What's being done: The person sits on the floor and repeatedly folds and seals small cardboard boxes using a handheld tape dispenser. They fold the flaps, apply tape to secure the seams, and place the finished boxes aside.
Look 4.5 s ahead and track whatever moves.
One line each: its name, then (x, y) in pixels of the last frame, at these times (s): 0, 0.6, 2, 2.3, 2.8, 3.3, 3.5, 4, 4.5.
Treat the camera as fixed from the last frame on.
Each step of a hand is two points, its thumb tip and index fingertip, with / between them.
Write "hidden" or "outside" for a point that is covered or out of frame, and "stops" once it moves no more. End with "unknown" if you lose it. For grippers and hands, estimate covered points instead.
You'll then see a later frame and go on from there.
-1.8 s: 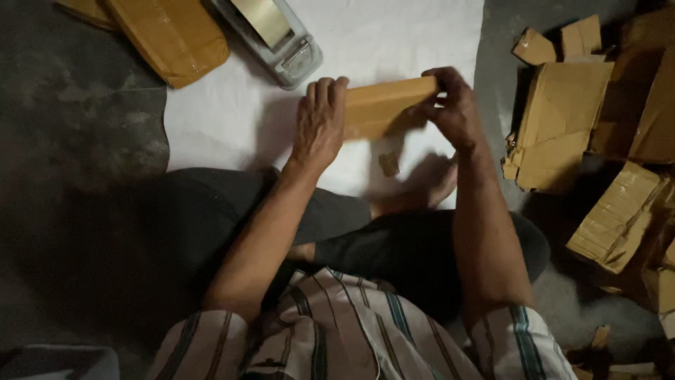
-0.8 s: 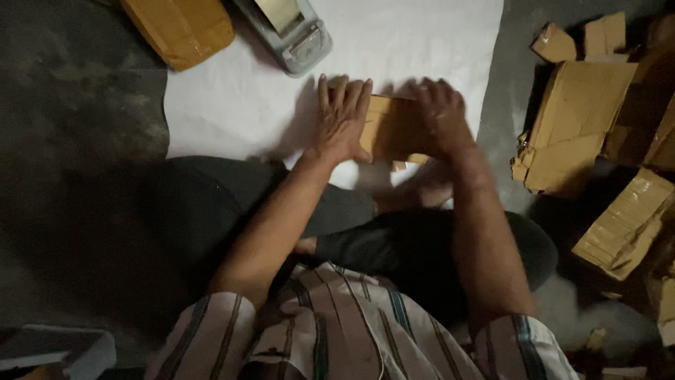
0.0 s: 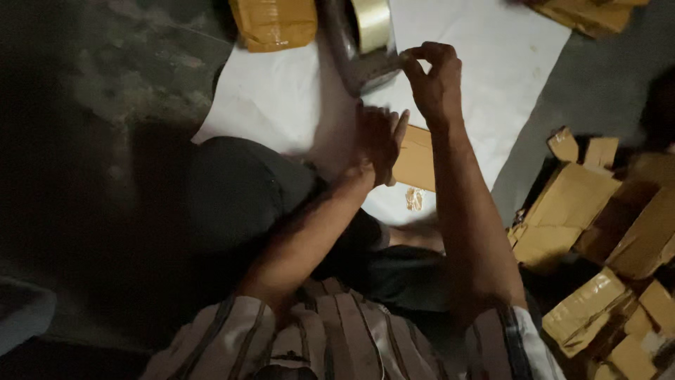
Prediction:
small flat cardboard box: (409, 156) (403, 135) (408, 166) (412, 168) (411, 170) (410, 168) (412, 169) (412, 171) (400, 181)
strip of clear tape: hidden (376, 70) hidden hidden hidden hidden hidden (461, 150) (449, 173)
left hand: (389, 179)/(404, 112) (400, 164)/(395, 96) (372, 181)/(397, 129) (379, 185)/(410, 127) (377, 186)/(407, 129) (376, 186)/(410, 127) (378, 191)/(414, 127) (383, 193)/(405, 135) (393, 162)/(396, 150)
right hand: (406, 58)/(408, 60) (394, 58)/(397, 64) (439, 125)/(440, 115) (434, 145)/(442, 119) (426, 142)/(436, 121) (423, 147)/(448, 121) (416, 147)/(447, 112) (470, 137)/(465, 127) (483, 166)/(453, 160)

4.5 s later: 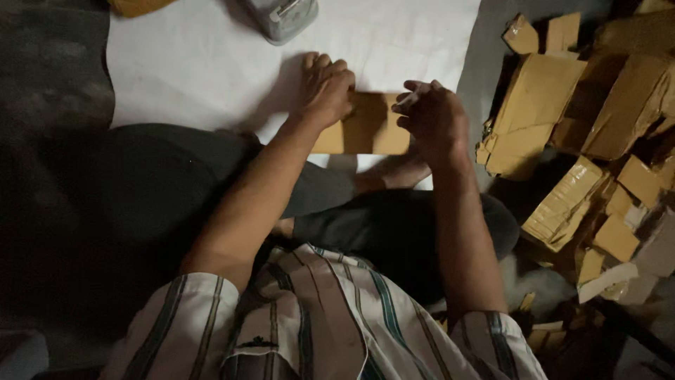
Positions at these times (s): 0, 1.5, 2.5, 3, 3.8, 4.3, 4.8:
small flat cardboard box: (361, 122) (365, 127) (363, 132) (361, 134) (356, 115) (377, 70) (385, 72)
strip of clear tape: (406, 101) (392, 93) (389, 105) hidden hidden hidden hidden
left hand: (349, 105)/(349, 89) (381, 81)/(376, 80) (375, 98)/(372, 100) (372, 104)/(373, 93) (365, 160)/(379, 75) (370, 64)/(380, 64) (336, 48)/(334, 32)
right hand: (440, 83)/(408, 84) (422, 94)/(416, 87) (387, 114)/(393, 122) (381, 114)/(389, 123) (438, 90)/(428, 98) (407, 85)/(405, 49) (359, 125)/(395, 37)

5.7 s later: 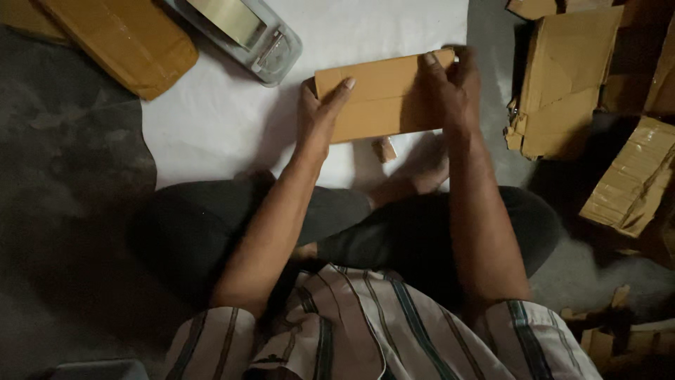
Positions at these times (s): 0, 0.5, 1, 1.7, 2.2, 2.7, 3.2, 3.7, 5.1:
small flat cardboard box: (384, 96) (371, 116) (371, 100) (374, 82) (359, 90) (354, 86) (354, 81) (356, 88) (384, 81)
left hand: (350, 80)/(331, 72) (381, 101)/(361, 59) (364, 77)/(341, 50) (330, 72)/(311, 55) (313, 77)/(290, 76) (339, 91)/(291, 57) (333, 128)/(313, 48) (349, 133)/(331, 51) (372, 117)/(348, 50)
right hand: (426, 57)/(444, 45) (404, 59)/(427, 29) (369, 105)/(387, 100) (425, 60)/(439, 50) (417, 76)/(443, 58) (381, 114)/(423, 50) (382, 96)/(396, 46) (378, 100)/(391, 47) (400, 71)/(441, 43)

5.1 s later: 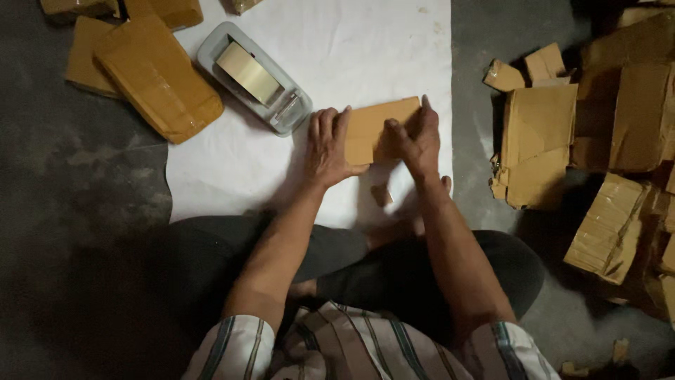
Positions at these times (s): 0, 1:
small flat cardboard box: (378, 132) (406, 70)
left hand: (366, 163)/(346, 106) (331, 95)/(312, 81)
right hand: (391, 124)/(427, 101) (460, 110)/(456, 123)

